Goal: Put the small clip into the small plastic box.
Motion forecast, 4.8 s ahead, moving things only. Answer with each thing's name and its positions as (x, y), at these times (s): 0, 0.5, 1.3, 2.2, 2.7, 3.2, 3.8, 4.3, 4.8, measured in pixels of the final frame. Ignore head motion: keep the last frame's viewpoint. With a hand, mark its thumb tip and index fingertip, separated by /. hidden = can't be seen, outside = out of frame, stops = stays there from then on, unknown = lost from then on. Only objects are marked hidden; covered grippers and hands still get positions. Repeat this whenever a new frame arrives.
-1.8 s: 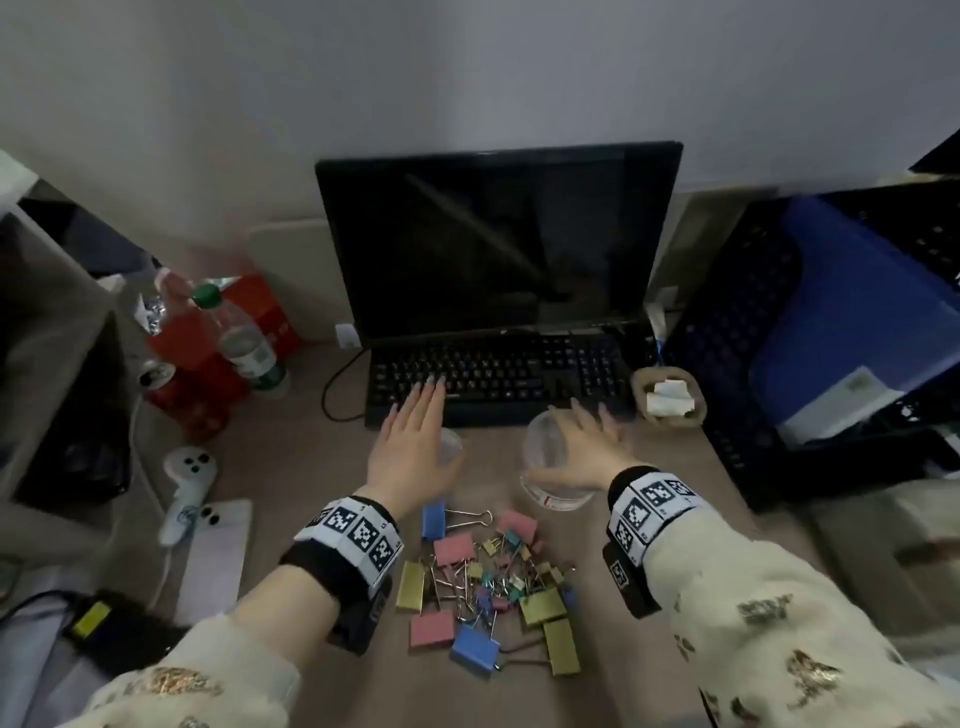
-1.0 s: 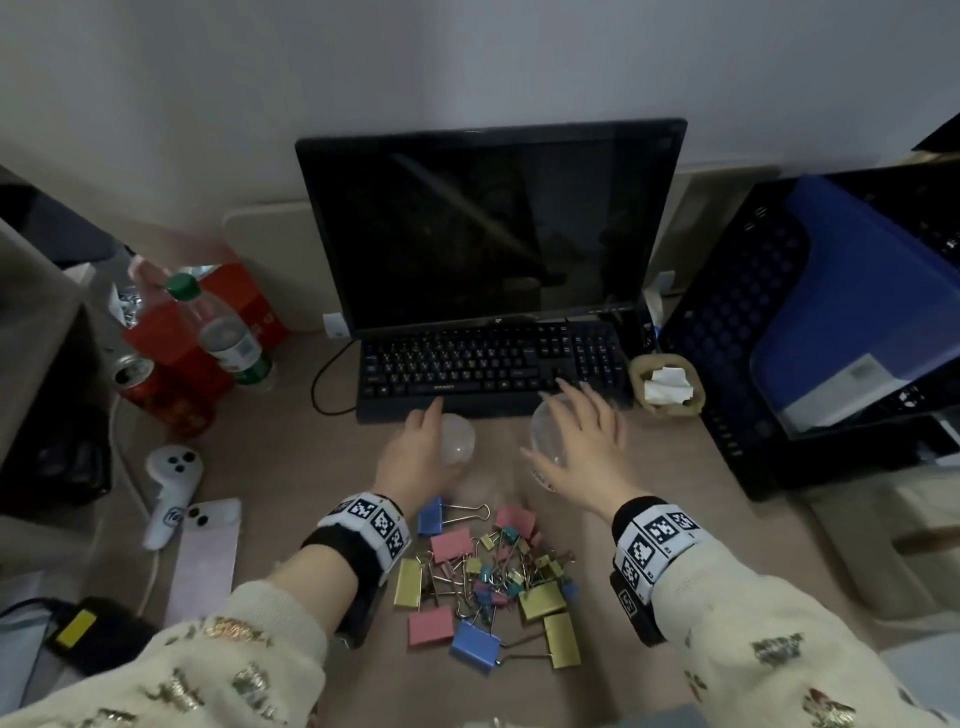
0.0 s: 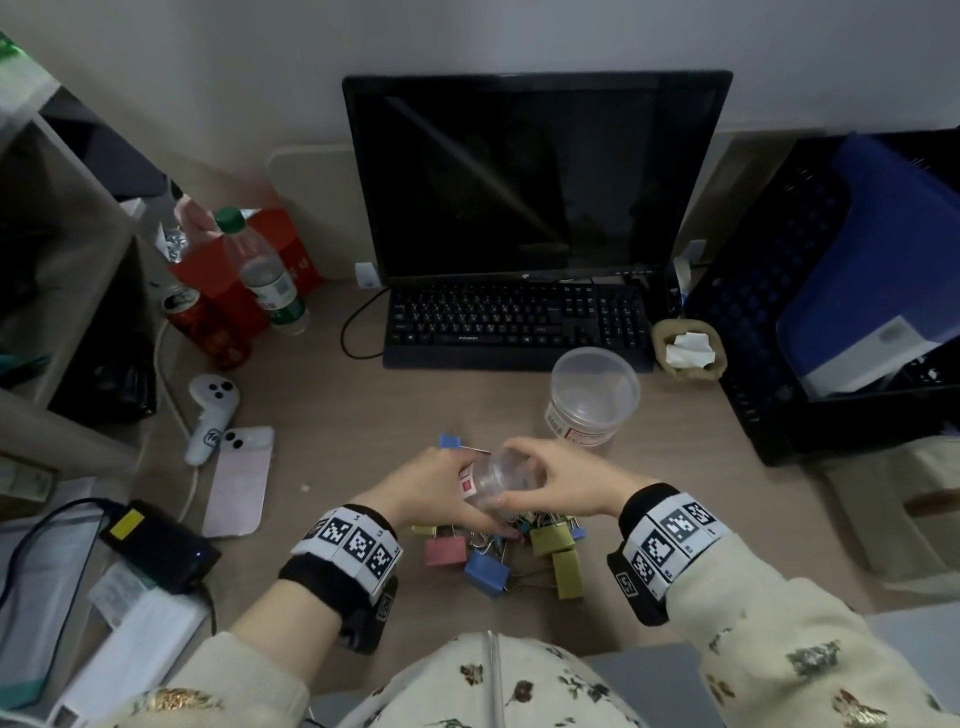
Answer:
small clear plastic box: (486, 479) (432, 470) (429, 485) (451, 482) (435, 486) (428, 485) (430, 488) (419, 504) (426, 497)
small round clear lid: (519, 471) (617, 488) (609, 502) stops
left hand: (507, 531)/(490, 485) (470, 496)/(425, 440) (453, 520)/(423, 462) (468, 514)/(452, 461) (458, 520)/(435, 467) (456, 518)/(425, 466) (458, 523)/(430, 469) (444, 535)/(414, 475) (454, 532)/(425, 476)
right hand: (493, 496)/(494, 452) (588, 514)/(618, 469) (495, 514)/(494, 470) (453, 479)/(449, 455) (499, 520)/(486, 472) (505, 505)/(503, 497) (484, 481)/(493, 464) (488, 510)/(486, 477) (500, 500)/(500, 489)

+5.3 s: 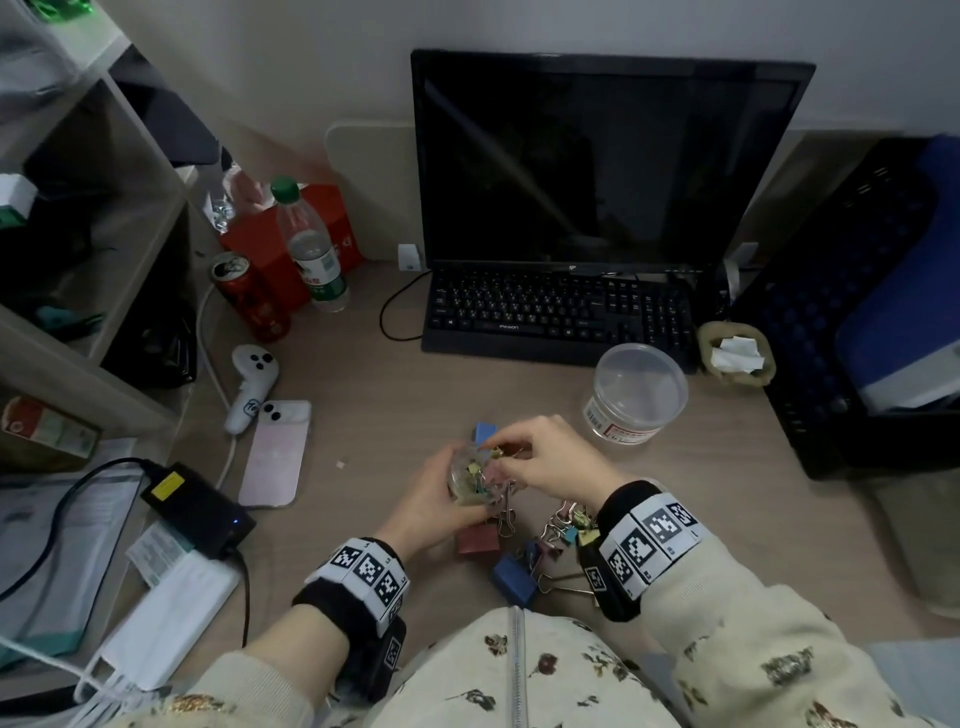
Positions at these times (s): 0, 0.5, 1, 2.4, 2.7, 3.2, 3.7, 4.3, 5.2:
small clear plastic box: (474, 476) (441, 464) (429, 470) (450, 461) (454, 459) (447, 459) (414, 473) (430, 468) (447, 460)
large pink binder clip: (502, 470) (500, 469) (512, 473) hidden (558, 441) stops
left hand: (498, 512)/(479, 454) (472, 493)/(435, 440) (453, 499)/(419, 444) (478, 486)/(443, 433) (478, 486)/(448, 434) (473, 488)/(443, 443) (438, 498)/(410, 459) (455, 495)/(425, 446) (473, 490)/(442, 439)
right hand: (491, 459)/(478, 440) (507, 481)/(506, 438) (519, 483)/(515, 451) (529, 470)/(524, 440) (530, 482)/(523, 481) (473, 427)/(479, 422) (494, 518)/(499, 496) (506, 511)/(503, 481) (513, 506)/(513, 474)

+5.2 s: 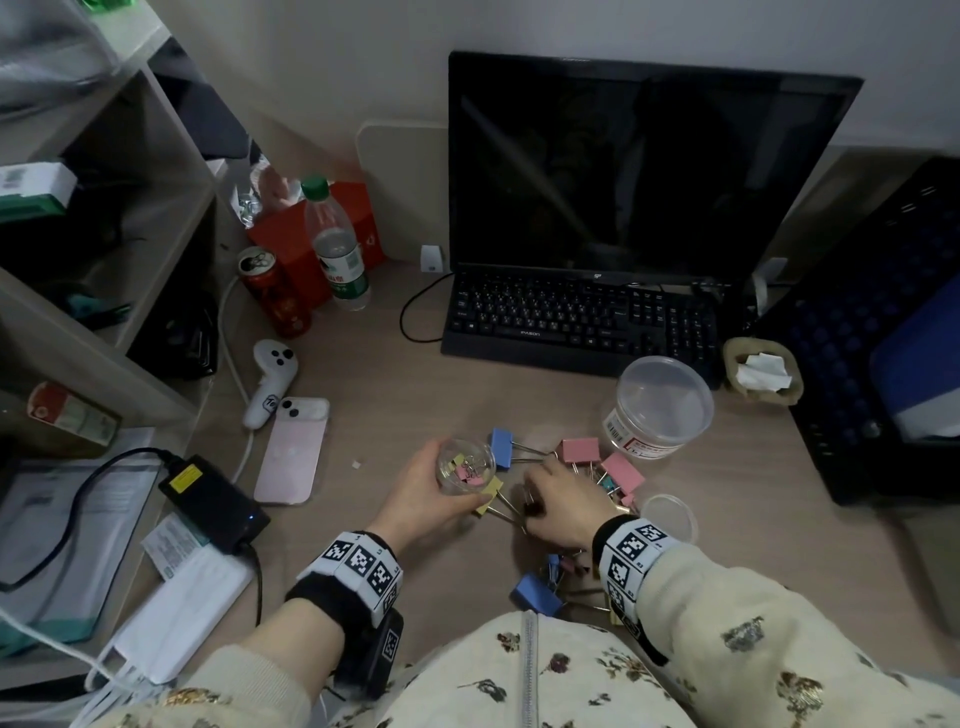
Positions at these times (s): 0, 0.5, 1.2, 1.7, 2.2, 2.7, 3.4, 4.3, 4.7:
small clear plastic box: (465, 467) (477, 472) (506, 475) (508, 471) (506, 477) (505, 478) (486, 470) (481, 474) (483, 478)
large pink binder clip: hidden hidden (571, 537) (513, 544) stops
left hand: (492, 498)/(460, 444) (504, 504)/(475, 452) (528, 513)/(513, 461) (531, 511)/(515, 459) (534, 516)/(519, 463) (531, 516)/(518, 463) (514, 501)/(491, 451) (511, 506)/(478, 452) (510, 514)/(479, 452)
right hand: (530, 516)/(530, 483) (547, 531)/(539, 507) (593, 463)/(582, 455) (595, 512)/(576, 505) (591, 538)/(587, 499) (585, 494)/(582, 490) (540, 507)/(534, 484) (564, 527)/(561, 490) (565, 514)/(570, 497)

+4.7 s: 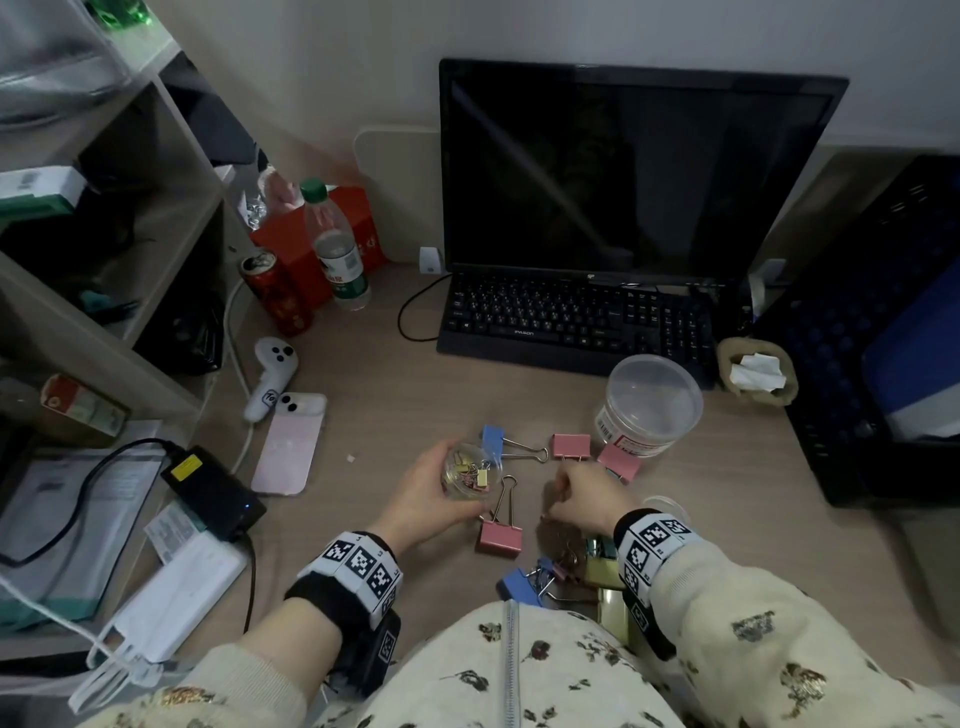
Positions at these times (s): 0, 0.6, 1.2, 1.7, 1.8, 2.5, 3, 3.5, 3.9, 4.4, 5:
small clear plastic box: (471, 471) (480, 467) (485, 468) (503, 470) (505, 475) (510, 484) (509, 482) (508, 481) (535, 477) (541, 482) (533, 485)
left hand: (496, 507)/(469, 447) (499, 502)/(480, 443) (503, 503)/(483, 444) (522, 510)/(503, 451) (524, 514)/(505, 455) (532, 525)/(508, 461) (532, 523)/(507, 459) (525, 518)/(505, 454) (555, 520)/(535, 457) (565, 526)/(544, 458) (558, 526)/(544, 465)
right hand: (552, 509)/(558, 493) (556, 533)/(544, 499) (523, 446)/(524, 431) (597, 482)/(616, 478) (613, 513)/(627, 485) (628, 549)/(612, 487) (623, 529)/(610, 492) (631, 501)/(616, 507) (589, 455)/(590, 444) (634, 548)/(612, 497) (623, 541)/(607, 503)

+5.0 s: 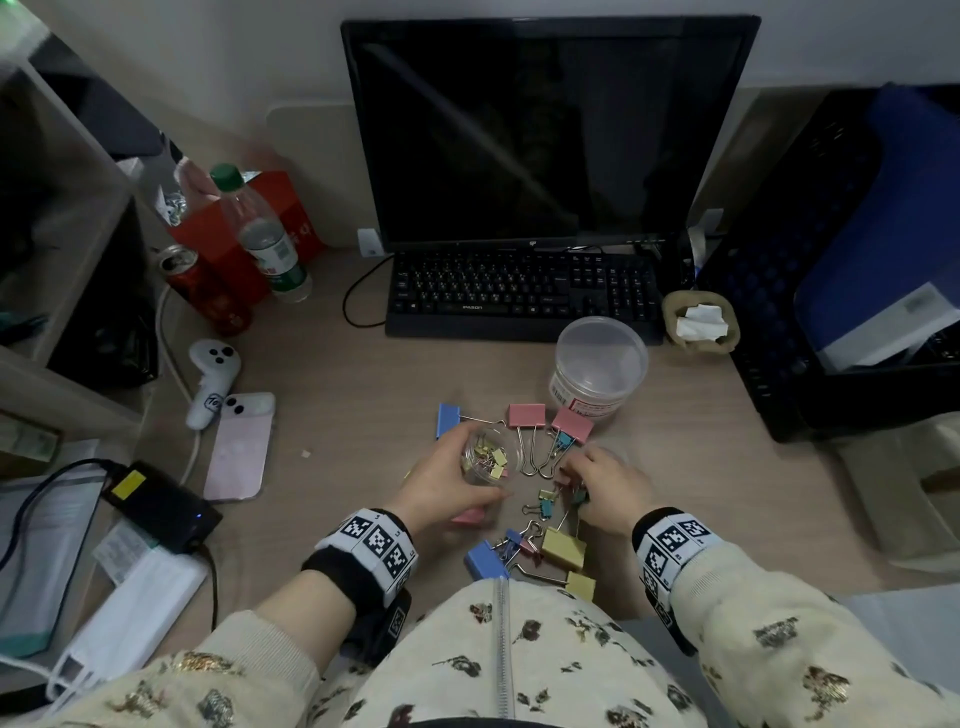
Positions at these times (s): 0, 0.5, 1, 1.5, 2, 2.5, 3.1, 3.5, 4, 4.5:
small clear plastic box: (487, 458) (485, 458) (485, 454) (483, 453) (477, 452) (473, 453) (472, 449) stops
large pink binder clip: (573, 425) (573, 425) (573, 425) (573, 425) (573, 425) (573, 425) (573, 425) (573, 425) (570, 423) (544, 415)
small teal binder clip: (546, 507) (546, 507) (546, 507) (546, 507) (546, 485) (546, 462) (458, 446) hidden hidden hidden
left hand: (515, 495)/(498, 437) (508, 494)/(493, 435) (514, 492)/(495, 428) (506, 492)/(485, 433) (500, 491)/(479, 431) (494, 493)/(471, 432) (499, 484)/(474, 426) (495, 479)/(471, 422) stops
right hand: (584, 501)/(567, 467) (580, 450)/(578, 439) (496, 434)/(490, 415) (545, 515)/(572, 450) (551, 487)/(550, 453) (546, 456)/(548, 449) (492, 420)/(484, 405) (566, 441)/(563, 433) (546, 455)/(559, 472) (534, 441)/(541, 463)

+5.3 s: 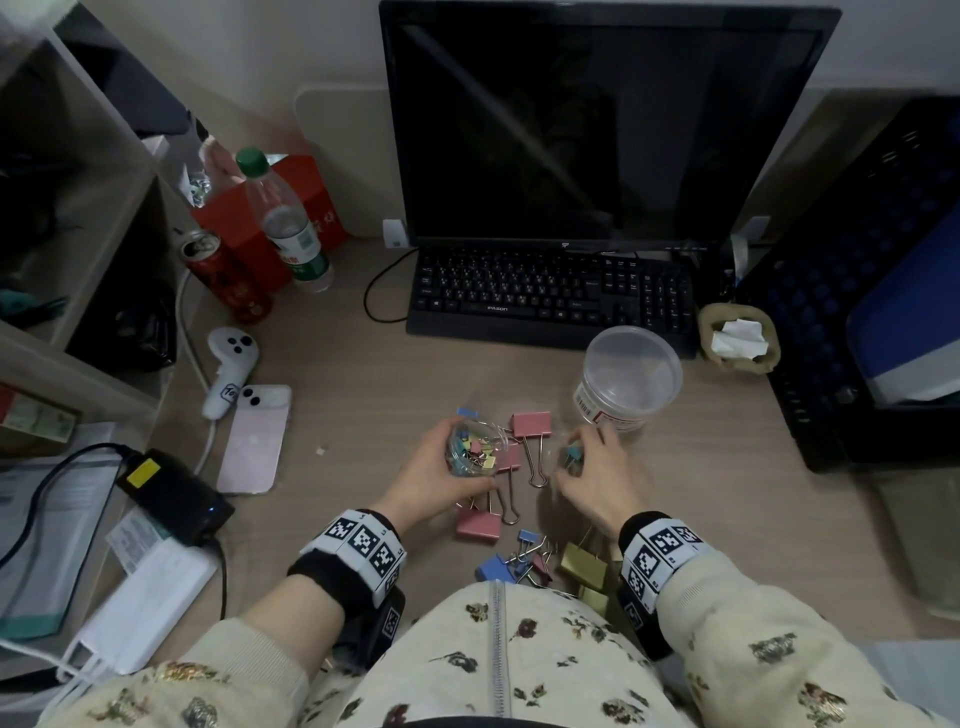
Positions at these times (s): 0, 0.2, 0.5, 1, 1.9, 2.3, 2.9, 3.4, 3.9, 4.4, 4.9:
small round clear lid: (612, 510) (612, 510) (612, 510) (612, 510) (612, 510) (597, 517) (589, 495) (602, 456) stops
small teal binder clip: (574, 453) (572, 454) (573, 473) (580, 474) hidden hidden hidden hidden hidden hidden hidden
left hand: (496, 484)/(475, 425) (500, 480)/(476, 420) (502, 484)/(481, 424) (505, 487)/(484, 426) (510, 488)/(483, 427) (515, 487)/(488, 426) (512, 488)/(486, 423) (513, 492)/(486, 426) (515, 493)/(485, 427) stops
right hand: (553, 464)/(569, 445) (562, 498)/(572, 437) (570, 493)/(567, 455) (573, 487)/(574, 472) (552, 435)/(555, 425) (585, 528)/(613, 487) (605, 498)/(620, 509) (573, 510)/(581, 491) (580, 524)/(581, 487) (578, 490)/(577, 484) (569, 521)/(561, 488)

